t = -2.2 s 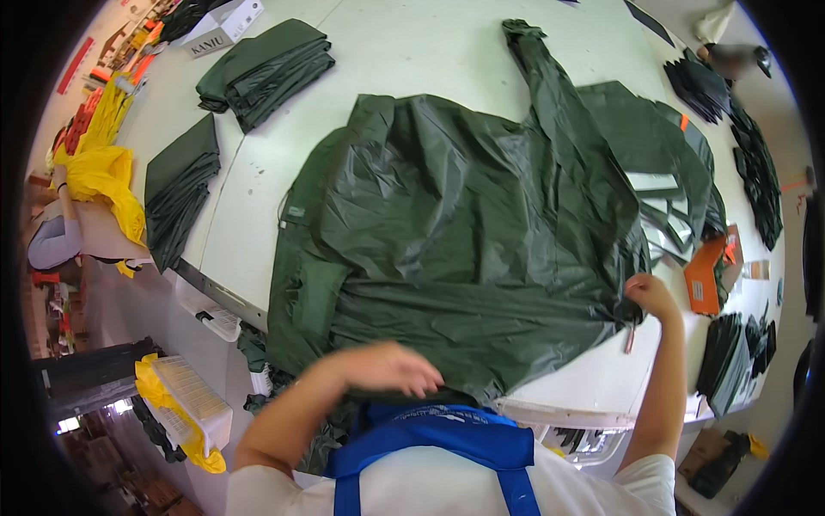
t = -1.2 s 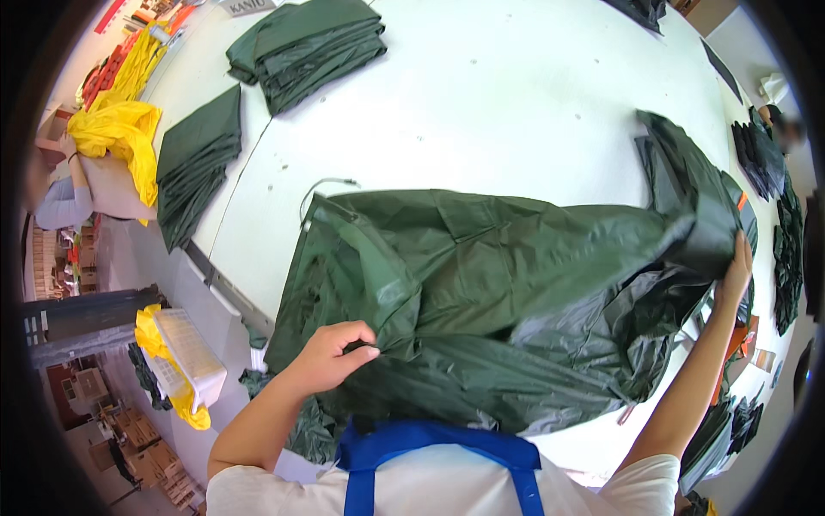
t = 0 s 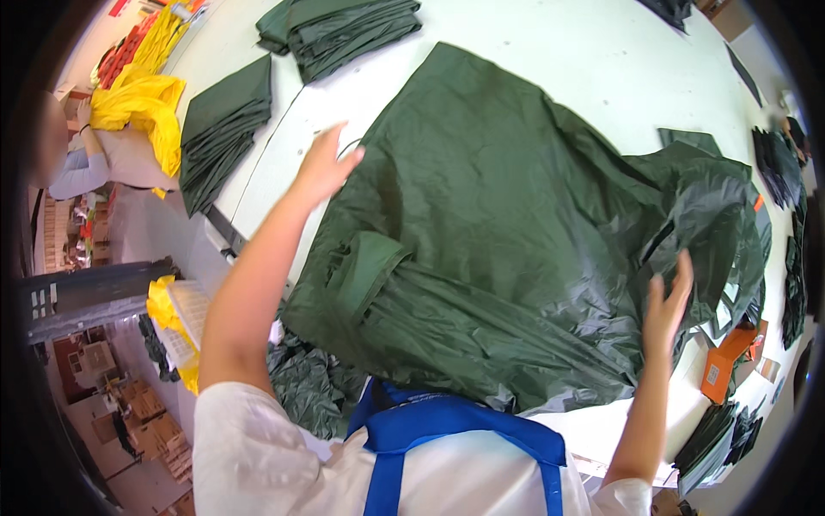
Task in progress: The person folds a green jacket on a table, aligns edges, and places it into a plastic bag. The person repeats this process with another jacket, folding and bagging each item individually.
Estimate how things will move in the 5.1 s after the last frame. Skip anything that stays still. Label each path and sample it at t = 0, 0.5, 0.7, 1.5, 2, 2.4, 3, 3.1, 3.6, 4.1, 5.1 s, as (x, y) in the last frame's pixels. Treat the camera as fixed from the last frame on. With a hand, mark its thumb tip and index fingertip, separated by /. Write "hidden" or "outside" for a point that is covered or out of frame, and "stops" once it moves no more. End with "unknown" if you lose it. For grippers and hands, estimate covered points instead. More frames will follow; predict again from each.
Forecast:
green rain jacket: (496, 245) (505, 267) (519, 285) (581, 351) (572, 342) (563, 347) (573, 366) (574, 377) (539, 327) (527, 300) (494, 268)
small metal thread snips: (638, 404) (638, 404) (638, 404) (639, 384) (580, 473) (560, 487) (627, 436) (632, 432) stops
left hand: (362, 154)/(343, 123) (383, 258)/(392, 247) (330, 234)/(343, 207) (551, 450)/(559, 418) (547, 456)/(560, 426) (535, 465)/(546, 435) (517, 468)/(513, 448) (497, 501)/(496, 457) (475, 494)/(493, 500) (392, 357)/(408, 335) (316, 259)/(322, 254)
right hand: (659, 280)/(684, 254) (415, 307)/(401, 304) (484, 315)/(471, 336) (632, 387)/(647, 384) (566, 462)/(597, 447) (548, 466)/(576, 464) (631, 414)/(647, 419) (601, 426)/(601, 383) (528, 415)/(534, 417) (459, 421)/(492, 413) (482, 382)/(523, 354)

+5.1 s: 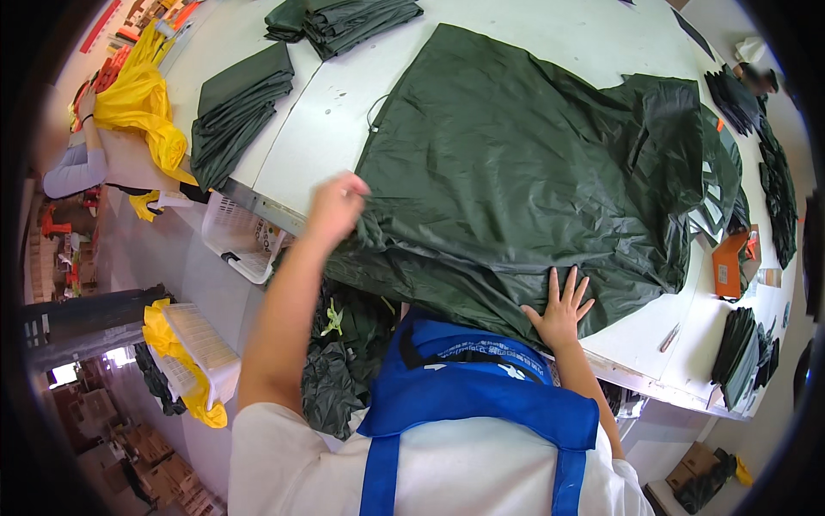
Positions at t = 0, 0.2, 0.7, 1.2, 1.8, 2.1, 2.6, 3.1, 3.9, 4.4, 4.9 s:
green rain jacket: (516, 193) (508, 191) (510, 193) (507, 188) (516, 201) (511, 198) (509, 196) (524, 193) (518, 188) (529, 192) (532, 196)
left hand: (356, 198)/(362, 192) (323, 177)/(317, 172) (333, 213)/(329, 215) (327, 173)/(335, 185) (353, 234)/(345, 206) (334, 217)/(325, 197) (326, 236)/(321, 238) (382, 212)/(385, 182) (337, 169)/(332, 153) (347, 213)/(350, 214) (410, 137)/(413, 111)

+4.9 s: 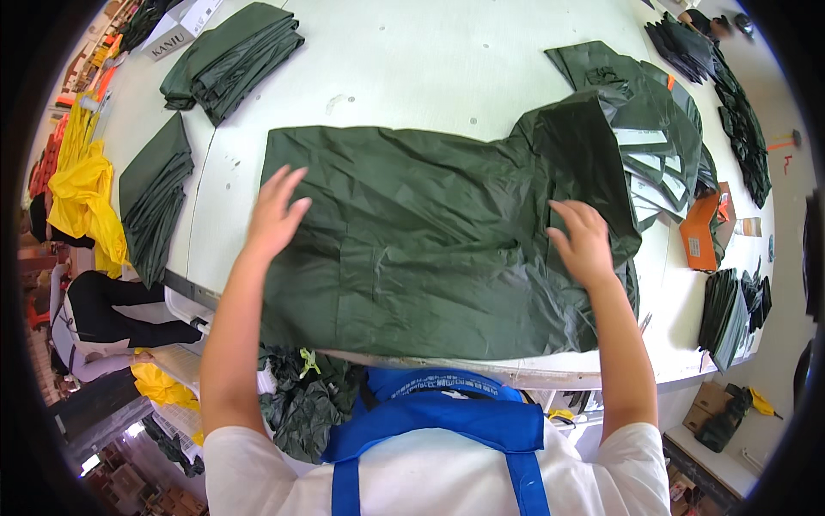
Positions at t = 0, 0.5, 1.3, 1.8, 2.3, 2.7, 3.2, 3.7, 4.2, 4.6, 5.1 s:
green rain jacket: (445, 239) (464, 238) (462, 229) (480, 245) (488, 252) (478, 240) (437, 231) (431, 261) (504, 302) (537, 328) (532, 343)
small metal thread snips: (646, 324) (646, 324) (646, 324) (646, 324) (646, 324) (646, 324) (646, 324) (646, 324) (646, 324) (643, 311) (588, 378)
left hand: (305, 202)/(301, 172) (511, 196)/(518, 164) (485, 287)/(508, 262) (413, 180)/(411, 173) (489, 170)/(480, 172) (505, 130)/(514, 110) (341, 222)/(337, 196) (398, 305)/(402, 252) (508, 365)/(505, 354) (524, 389)/(535, 361) (527, 394)/(542, 371)
right hand: (553, 232)/(557, 205) (607, 87)/(603, 107) (603, 248)/(626, 208) (621, 267)/(625, 259) (626, 274)/(630, 270) (561, 253)/(567, 215) (468, 253)/(474, 212) (495, 275)/(496, 255) (631, 283)/(636, 269) (636, 315)/(644, 312) (573, 389)/(589, 357)

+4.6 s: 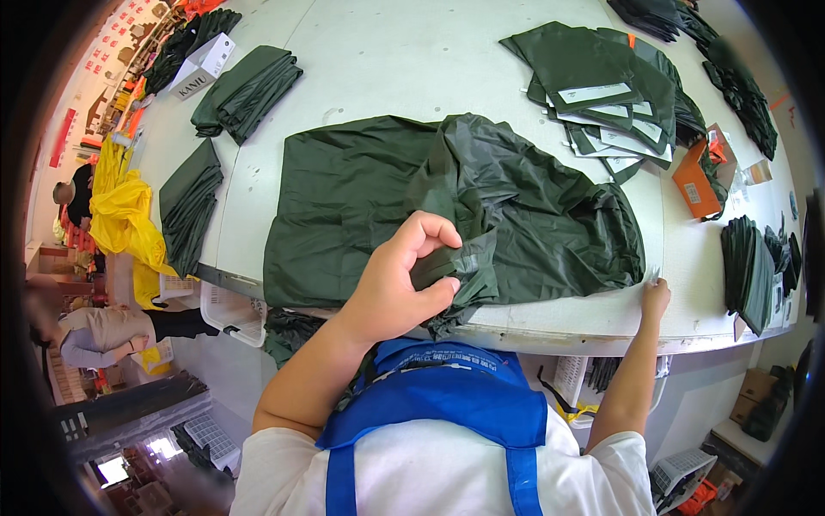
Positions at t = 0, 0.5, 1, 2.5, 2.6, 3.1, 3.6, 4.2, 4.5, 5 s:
green rain jacket: (445, 213) (434, 218) (427, 219) (375, 212) (366, 210) (359, 203) (420, 211) (406, 201) (410, 205) (418, 194)
small metal thread snips: (655, 276) (525, 275) (521, 265) (650, 298) stops
left hand: (451, 282)/(452, 247) (446, 279)/(454, 250) (445, 286)/(457, 255) (390, 234)/(369, 208) (388, 248)/(374, 198) (377, 256)/(371, 211) (277, 183)/(291, 171) (299, 187)/(298, 157) (309, 184)/(312, 157) (312, 187)/(318, 163)
right hand: (648, 282)/(657, 279) (517, 293)/(525, 256) (520, 282)/(530, 254) (451, 268)/(453, 224) (460, 220)/(470, 187) (468, 206)/(464, 178) (531, 181)/(549, 158) (475, 130)/(478, 132) (486, 137)/(500, 140) (505, 106)/(518, 110)

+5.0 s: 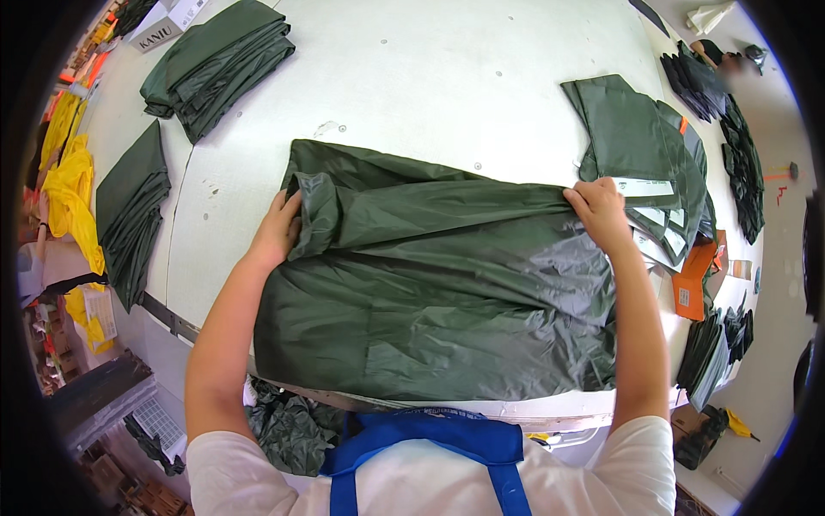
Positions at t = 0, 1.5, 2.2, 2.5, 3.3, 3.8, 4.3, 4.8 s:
green rain jacket: (436, 281) (435, 274) (473, 346) (489, 344) (462, 340) (439, 350) (505, 348) (519, 347)
left hand: (289, 224)/(299, 191) (290, 156)/(298, 146) (340, 356)/(326, 316) (341, 348)/(326, 310) (331, 340)/(322, 306) (297, 355)/(292, 314) (511, 385)/(514, 334) (463, 401)/(470, 369)
right hand: (566, 196)/(575, 201) (578, 227)/(588, 212) (543, 377)/(546, 374) (633, 312)/(631, 297) (477, 372)/(486, 340) (389, 326)/(418, 294) (529, 331)/(509, 316) (524, 324)/(525, 313)

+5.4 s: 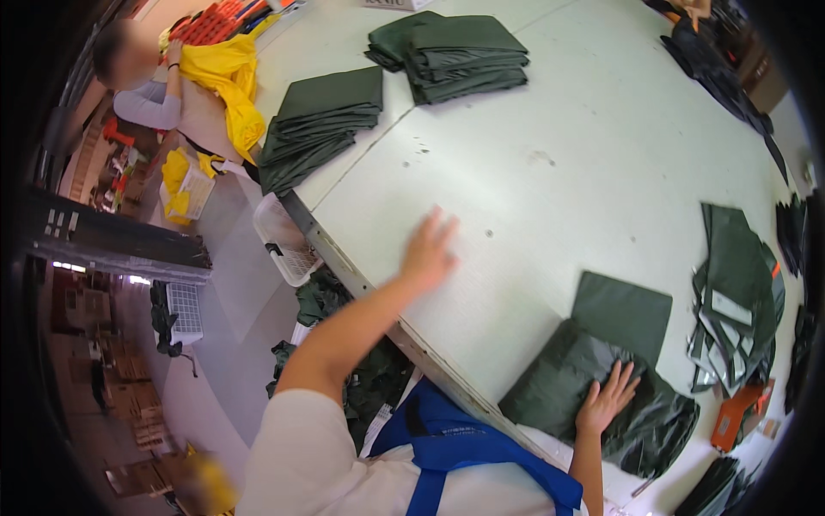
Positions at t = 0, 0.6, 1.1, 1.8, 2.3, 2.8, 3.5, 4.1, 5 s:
green rain jacket: (596, 397) (596, 397) (596, 397) (596, 397) (596, 397) (596, 397) (596, 397) (596, 397) (570, 450)
stack of folded green garments: (467, 67) (466, 68) (474, 135) stops
folded green rain trousers: (462, 36) (462, 36) (462, 36) (427, 151) (429, 276) (425, 301) (600, 392) (591, 390) (667, 447)
flat green storage bag: (621, 316) (621, 316) (621, 316) (621, 316) (621, 316) (621, 316) (621, 316) (621, 316) (661, 393)
left hand: (456, 264)/(455, 224) (432, 114)/(424, 98) (474, 171)/(473, 144) (458, 175)/(453, 159) (365, 254)/(359, 240) (383, 281)/(422, 289) (536, 406)/(540, 378) (543, 419)/(574, 404) (612, 432)/(643, 412)
right hand: (597, 382)/(621, 364) (601, 393)/(625, 377) (600, 392)/(622, 379) (529, 293)/(546, 264) (484, 293)/(512, 287) (493, 327)/(515, 295) (645, 415)/(652, 399) (613, 420)/(641, 398) (649, 473)/(668, 449)

